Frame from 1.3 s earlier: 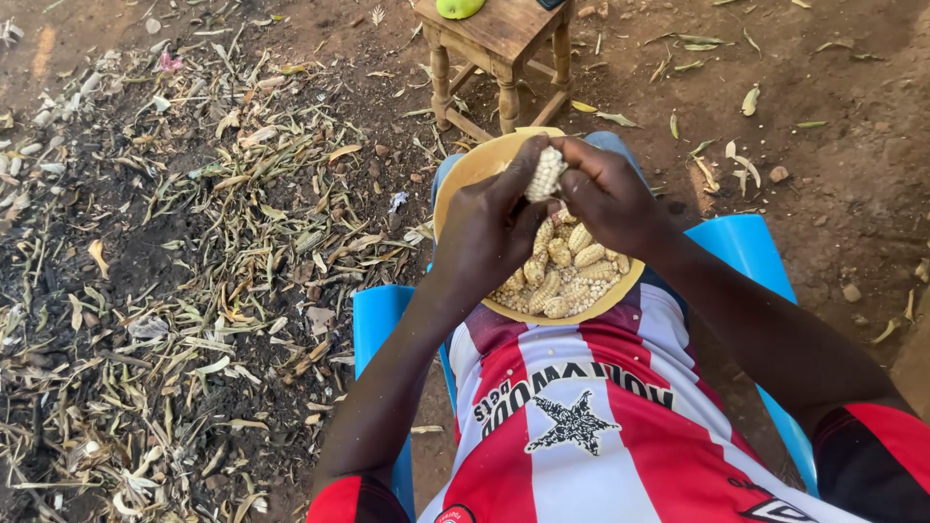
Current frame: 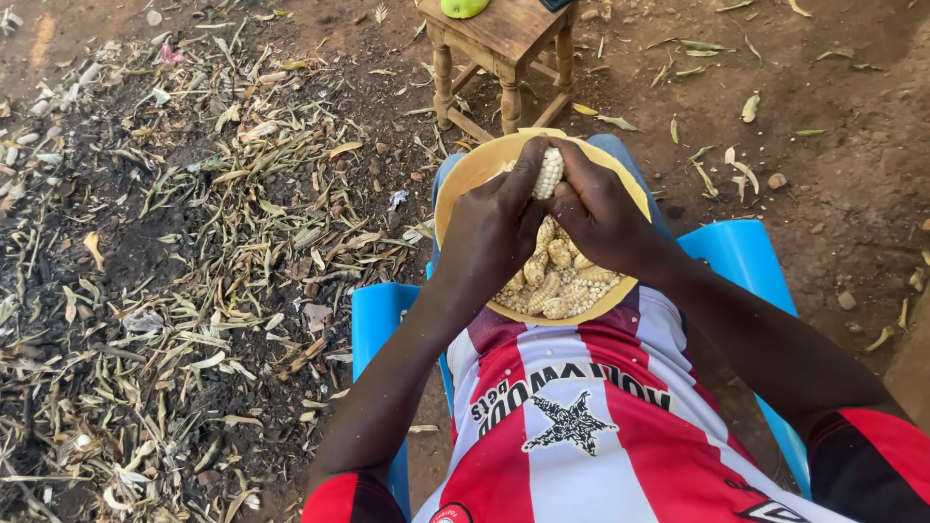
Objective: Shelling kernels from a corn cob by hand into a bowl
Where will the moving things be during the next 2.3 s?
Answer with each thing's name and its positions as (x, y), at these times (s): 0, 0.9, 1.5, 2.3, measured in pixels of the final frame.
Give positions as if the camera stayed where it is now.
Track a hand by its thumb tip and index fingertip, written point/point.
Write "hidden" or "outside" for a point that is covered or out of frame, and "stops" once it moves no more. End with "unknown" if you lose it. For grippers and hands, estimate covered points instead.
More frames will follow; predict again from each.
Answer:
left hand: (541, 204)/(540, 141) (559, 207)/(546, 140) (560, 208)/(551, 137) (547, 201)/(552, 136)
right hand: (554, 180)/(530, 135) (566, 180)/(530, 143) (568, 170)/(534, 140) (576, 164)/(541, 137)

